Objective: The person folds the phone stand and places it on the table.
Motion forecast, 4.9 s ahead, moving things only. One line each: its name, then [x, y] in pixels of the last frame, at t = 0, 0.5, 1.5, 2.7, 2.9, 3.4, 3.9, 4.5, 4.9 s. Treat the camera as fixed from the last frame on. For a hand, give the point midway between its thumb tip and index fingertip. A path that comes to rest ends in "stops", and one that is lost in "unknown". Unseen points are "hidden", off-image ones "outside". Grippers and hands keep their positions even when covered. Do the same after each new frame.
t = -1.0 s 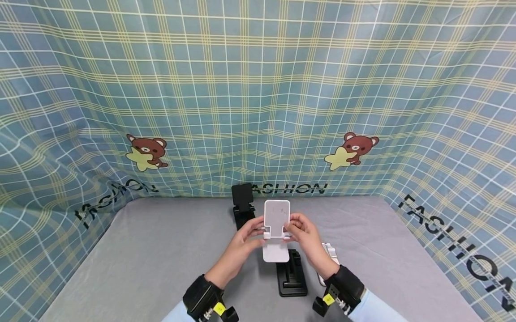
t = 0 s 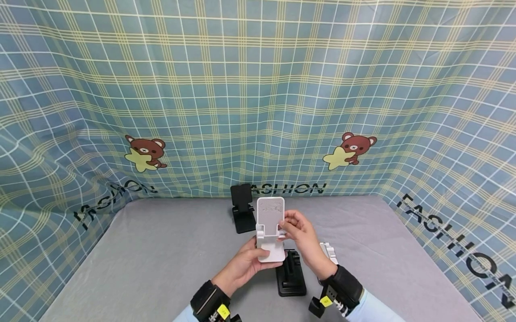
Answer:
white folding phone stand: [271, 230] [269, 230] [273, 233] [273, 240] [273, 239] [274, 240] [273, 242] [270, 247] [268, 240]
right hand: [281, 220] [280, 220] [270, 226] [269, 224] [270, 223] [272, 201] [263, 222] [260, 233] [261, 246]

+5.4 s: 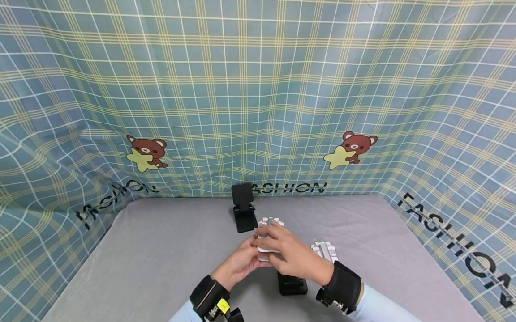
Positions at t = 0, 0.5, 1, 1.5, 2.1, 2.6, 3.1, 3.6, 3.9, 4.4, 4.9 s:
white folding phone stand: [269, 240] [270, 239] [272, 240] [275, 240] [273, 240] [270, 242] [259, 254] [254, 268] [253, 269] stops
left hand: [271, 241] [273, 241] [273, 240] [266, 234] [267, 238] [264, 241] [254, 254] [249, 271] [247, 269] [246, 269] [241, 252]
right hand: [260, 250] [280, 216] [278, 230] [283, 229] [281, 230] [277, 232] [267, 244] [260, 259] stops

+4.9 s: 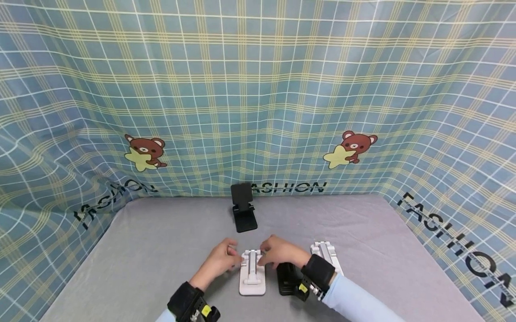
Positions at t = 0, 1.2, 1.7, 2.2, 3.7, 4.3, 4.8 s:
black folding phone stand: [244, 207] [242, 207] [245, 202] [255, 201] [271, 227] stops
left hand: [240, 252] [236, 195] [239, 188] [248, 187] [248, 230] [266, 242] [266, 243]
right hand: [261, 261] [248, 195] [253, 188] [259, 187] [279, 213] [280, 215] [283, 209]

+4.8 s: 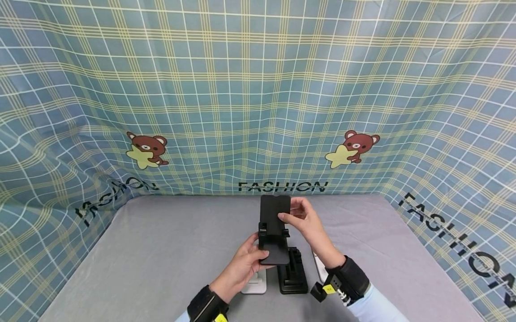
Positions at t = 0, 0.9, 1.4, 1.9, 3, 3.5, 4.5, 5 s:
black folding phone stand: [274, 230] [275, 233] [276, 236] [275, 235] [273, 237] [271, 244] [268, 235] [269, 235]
right hand: [285, 209] [270, 226] [270, 223] [271, 212] [264, 212] [262, 229] [267, 227] [281, 224]

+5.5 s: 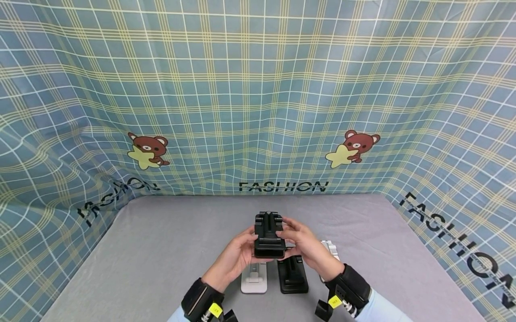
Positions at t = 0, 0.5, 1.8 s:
black folding phone stand: [269, 234] [266, 236] [219, 268]
left hand: [260, 230] [257, 234] [213, 269]
right hand: [281, 225] [276, 228] [229, 261]

